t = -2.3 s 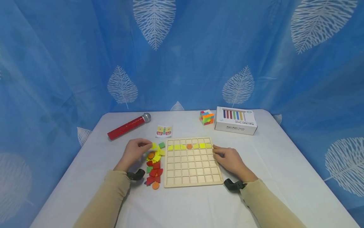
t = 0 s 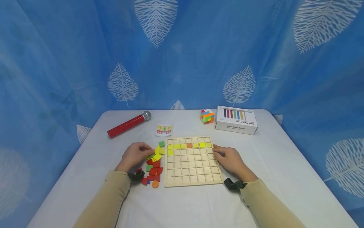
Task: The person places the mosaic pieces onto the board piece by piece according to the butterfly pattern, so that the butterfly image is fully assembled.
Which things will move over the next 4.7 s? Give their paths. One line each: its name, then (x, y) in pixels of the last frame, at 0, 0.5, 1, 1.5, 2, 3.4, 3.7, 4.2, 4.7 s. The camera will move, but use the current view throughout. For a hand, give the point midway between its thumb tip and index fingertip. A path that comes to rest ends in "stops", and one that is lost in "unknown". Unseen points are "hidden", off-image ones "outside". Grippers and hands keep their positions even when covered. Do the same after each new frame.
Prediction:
orange round tile: hidden (158, 150) (175, 149) (178, 152) stops
yellow square tile: hidden hidden hidden hidden hidden hidden (155, 141) (182, 148) (184, 151)
left hand: (154, 152) (159, 149) (175, 150) (177, 151) (173, 147) (155, 149) (154, 140) (179, 146) (181, 150)

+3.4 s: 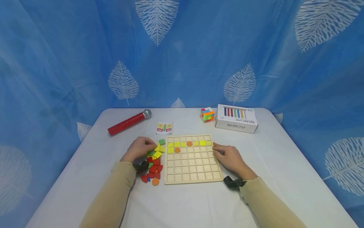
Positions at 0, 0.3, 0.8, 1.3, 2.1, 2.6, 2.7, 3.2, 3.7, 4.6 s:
yellow square tile: hidden (156, 139) (182, 146) (184, 149) stops
green square tile: (162, 142) (162, 142) (162, 142) (162, 142) (162, 142) (163, 142) (164, 141) (188, 146) (191, 149) (190, 149)
left hand: (156, 147) (155, 139) (179, 144) (182, 148) (163, 141) (163, 141) (164, 140) (188, 144) (191, 147) (163, 140)

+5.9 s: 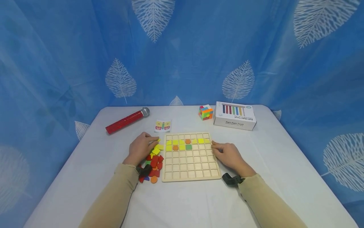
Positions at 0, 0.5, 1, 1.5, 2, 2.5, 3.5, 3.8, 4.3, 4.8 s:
yellow square tile: (160, 147) (160, 147) (160, 147) (160, 147) (159, 147) (158, 147) (159, 141) (174, 143) (194, 145) (196, 147)
left hand: (158, 141) (156, 143) (153, 142) (159, 145) (159, 147) (154, 143) (159, 140) (173, 141) (192, 143) (195, 147)

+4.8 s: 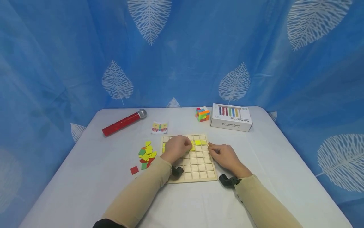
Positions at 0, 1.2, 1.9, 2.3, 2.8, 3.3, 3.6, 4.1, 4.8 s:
orange round tile: (143, 149) (143, 149) (143, 149) (145, 150) (146, 148) (146, 146) (167, 146) (195, 147) (200, 148)
left hand: (192, 148) (141, 141) (143, 150) (144, 151) (146, 150) (147, 145) (167, 144) (195, 146) (201, 148)

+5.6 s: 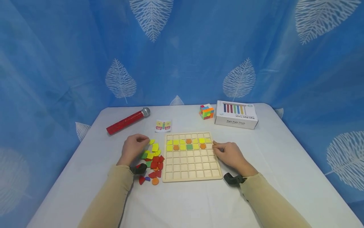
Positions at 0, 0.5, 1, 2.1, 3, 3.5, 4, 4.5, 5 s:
yellow square tile: (155, 149) (156, 150) (157, 150) (195, 143) (210, 146) stops
yellow quarter-circle tile: (152, 142) (152, 142) (152, 142) (152, 142) (152, 142) (152, 142) (152, 142) (151, 141) (170, 156)
left hand: (150, 140) (156, 148) (154, 149) (192, 142) (209, 145) (168, 143) (149, 141) (150, 144) (168, 158)

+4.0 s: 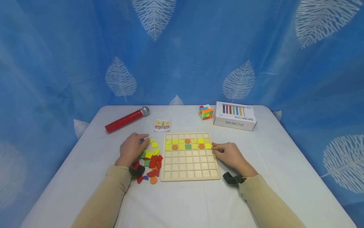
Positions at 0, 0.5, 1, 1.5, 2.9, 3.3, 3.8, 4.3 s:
yellow quarter-circle tile: (151, 141) (150, 140) (170, 155) (168, 153) stops
yellow square tile: (155, 145) (155, 145) (155, 145) (155, 145) (155, 145) (156, 146) (174, 148) (175, 152)
left hand: (149, 140) (149, 143) (168, 157) (166, 158) (155, 145) (155, 146) (173, 149) (175, 152)

